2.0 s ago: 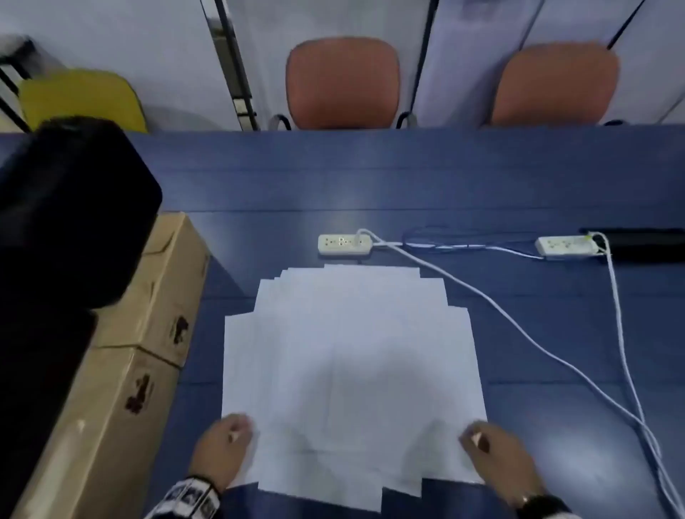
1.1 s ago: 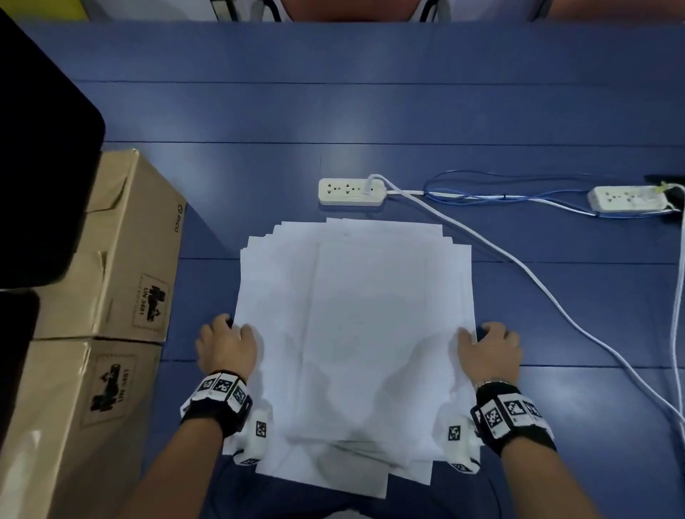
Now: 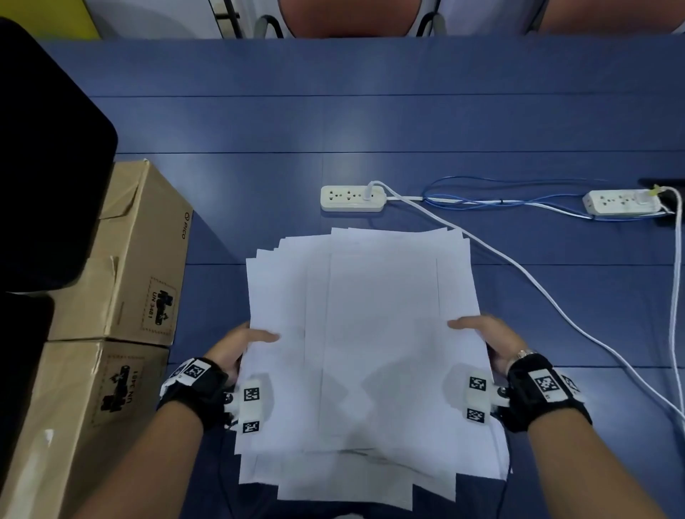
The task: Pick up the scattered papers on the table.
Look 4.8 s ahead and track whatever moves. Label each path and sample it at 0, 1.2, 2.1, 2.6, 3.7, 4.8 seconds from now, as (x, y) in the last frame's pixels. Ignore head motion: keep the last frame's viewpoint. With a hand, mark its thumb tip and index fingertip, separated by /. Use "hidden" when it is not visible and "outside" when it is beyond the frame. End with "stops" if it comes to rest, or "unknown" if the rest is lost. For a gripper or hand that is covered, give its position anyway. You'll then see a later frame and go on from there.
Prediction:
stack of white paper sheets: (366, 358) (363, 355) (375, 344) (350, 346) (355, 347) (367, 202)
left hand: (283, 344)/(281, 333) (295, 341)/(273, 341) (274, 339)/(260, 333) (303, 336)/(293, 322) (299, 343)/(301, 318) (295, 267)/(292, 245)
right hand: (441, 330)/(449, 325) (432, 344)/(447, 337) (463, 341)/(462, 335) (419, 318)/(418, 311) (440, 346)/(434, 339) (438, 276)/(444, 240)

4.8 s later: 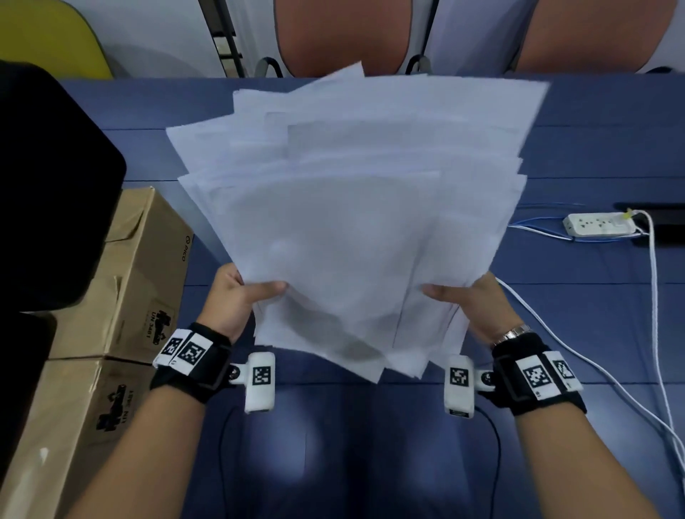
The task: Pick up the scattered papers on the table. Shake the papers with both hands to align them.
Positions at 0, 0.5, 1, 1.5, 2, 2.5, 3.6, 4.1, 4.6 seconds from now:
stack of white paper sheets: (356, 225) (369, 203) (361, 216) (355, 225) (376, 204) (359, 265) (361, 247) (364, 236) (368, 220)
left hand: (289, 285)/(287, 265) (286, 271)/(271, 248) (293, 273)/(282, 256) (295, 277)/(281, 255) (301, 265)/(288, 243) (303, 273)/(289, 244) (309, 262)/(301, 235) unknown
right hand: (424, 293)/(429, 260) (435, 264)/(443, 249) (423, 272)/(425, 263) (416, 281)/(422, 271) (428, 269)/(440, 244) (409, 292)/(420, 253) (409, 268)/(422, 241) unknown

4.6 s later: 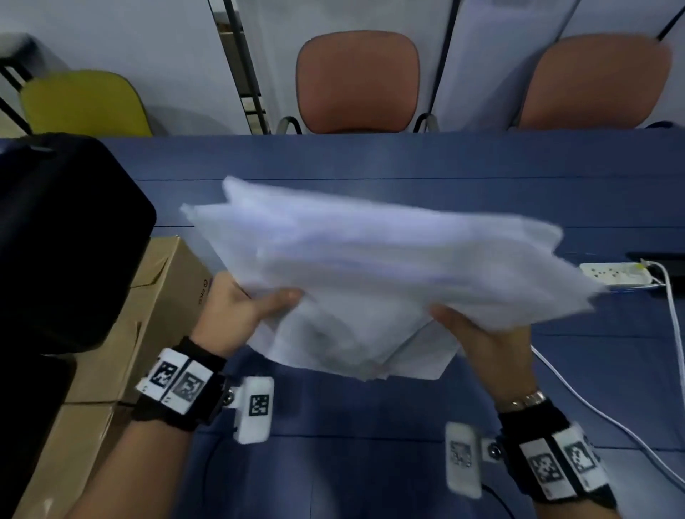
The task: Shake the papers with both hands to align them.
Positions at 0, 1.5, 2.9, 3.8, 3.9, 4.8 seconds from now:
stack of white paper sheets: (377, 278) (371, 288) (368, 317) (364, 265) (366, 280) (397, 217)
left hand: (298, 294)/(302, 277) (314, 303)/(308, 284) (316, 312)/(302, 281) (314, 294)/(309, 281) (313, 305)/(310, 289) (315, 276)/(315, 258)
right hand: (429, 313)/(450, 286) (416, 316)/(430, 304) (423, 323)/(419, 302) (413, 303)/(417, 296) (410, 317)/(412, 306) (433, 283)/(442, 276)

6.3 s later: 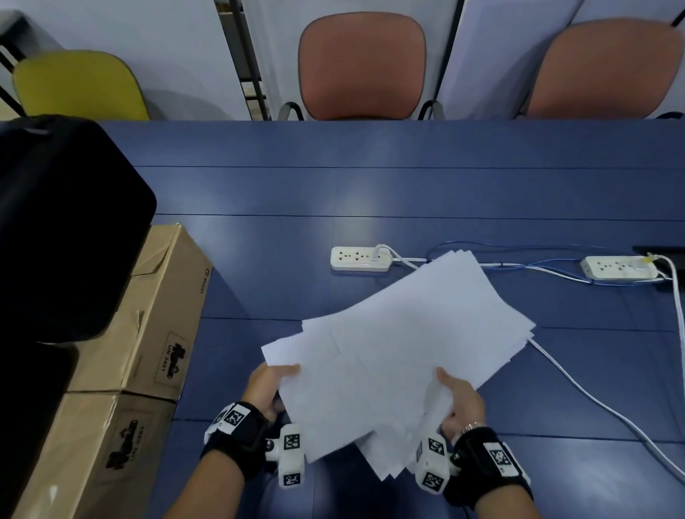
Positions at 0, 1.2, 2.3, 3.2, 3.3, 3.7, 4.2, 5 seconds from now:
stack of white paper sheets: (394, 358) (381, 381) (367, 382) (409, 226) (418, 213) (387, 307) (388, 313) (407, 234)
left hand: (299, 372)/(298, 363) (187, 304)/(189, 296) (318, 384)/(291, 380) (344, 282)/(338, 252) (331, 264)/(329, 245) (325, 282)/(311, 225) (287, 289)/(308, 222) (328, 286)/(322, 273)
right hand: (430, 370)/(431, 386) (420, 394)/(433, 411) (406, 382)/(420, 388) (457, 283)/(465, 273) (457, 277)/(465, 265) (443, 298)/(457, 258) (448, 309)/(453, 266) (445, 283)/(447, 275)

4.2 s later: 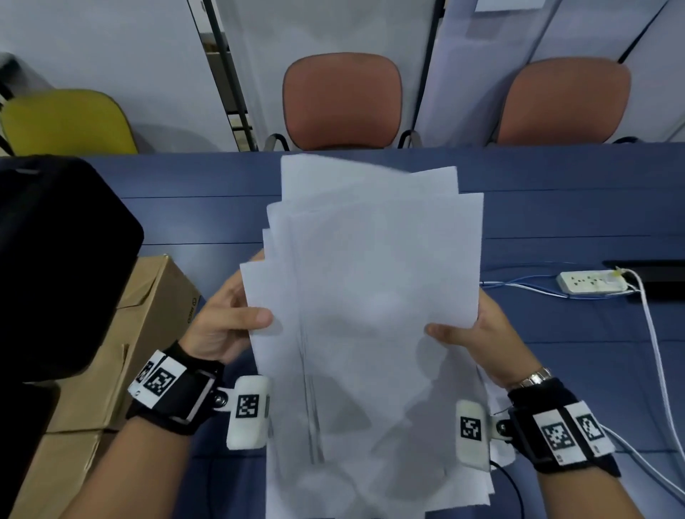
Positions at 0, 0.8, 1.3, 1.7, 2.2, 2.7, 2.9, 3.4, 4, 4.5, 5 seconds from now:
stack of white paper sheets: (372, 337) (388, 259) (386, 274) (373, 324) (370, 314) (379, 304) (376, 305) (384, 324) (379, 332) stops
left hand: (274, 318)/(293, 253) (314, 312)/(308, 300) (319, 326)/(310, 300) (325, 331)/(314, 301) (326, 330)/(323, 302) (324, 319)/(317, 301) (321, 314)/(314, 300) (334, 326)/(331, 303) (332, 334)/(323, 302) (303, 310)/(305, 294) (292, 291)/(313, 303)
right hand: (430, 330)/(432, 289) (425, 305)/(427, 297) (417, 328)/(425, 305) (427, 335)/(423, 305) (413, 322)/(416, 318) (421, 320)/(432, 308) (426, 324)/(431, 316) (414, 338)/(422, 319) (430, 335)/(423, 318) (441, 321)/(451, 316) (436, 328)/(432, 317)

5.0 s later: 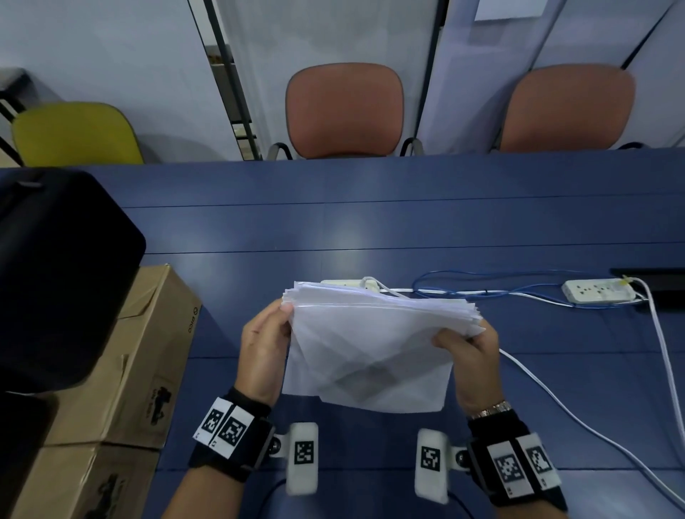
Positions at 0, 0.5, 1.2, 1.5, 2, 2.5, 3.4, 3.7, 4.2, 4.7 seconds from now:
stack of white paper sheets: (377, 345) (374, 345) (366, 317) (367, 341) (351, 343) (349, 326) (357, 329) (354, 326) (359, 321) (365, 340)
left hand: (289, 303)/(310, 315) (324, 352)/(314, 306) (310, 324)/(301, 323) (310, 307)/(309, 290) (284, 339)/(281, 327) (280, 352)/(270, 326) (262, 335)/(277, 315) (282, 325)/(274, 310) (292, 337)/(285, 314) (298, 347)/(287, 319)
right hand: (436, 340)/(432, 329) (432, 351)/(427, 329) (433, 310)/(512, 250) (411, 317)/(417, 313) (421, 326)/(420, 330) (418, 345)/(417, 324) (425, 330)/(426, 323) (426, 318)/(426, 316) (427, 338)/(430, 319) (429, 355)/(432, 337)

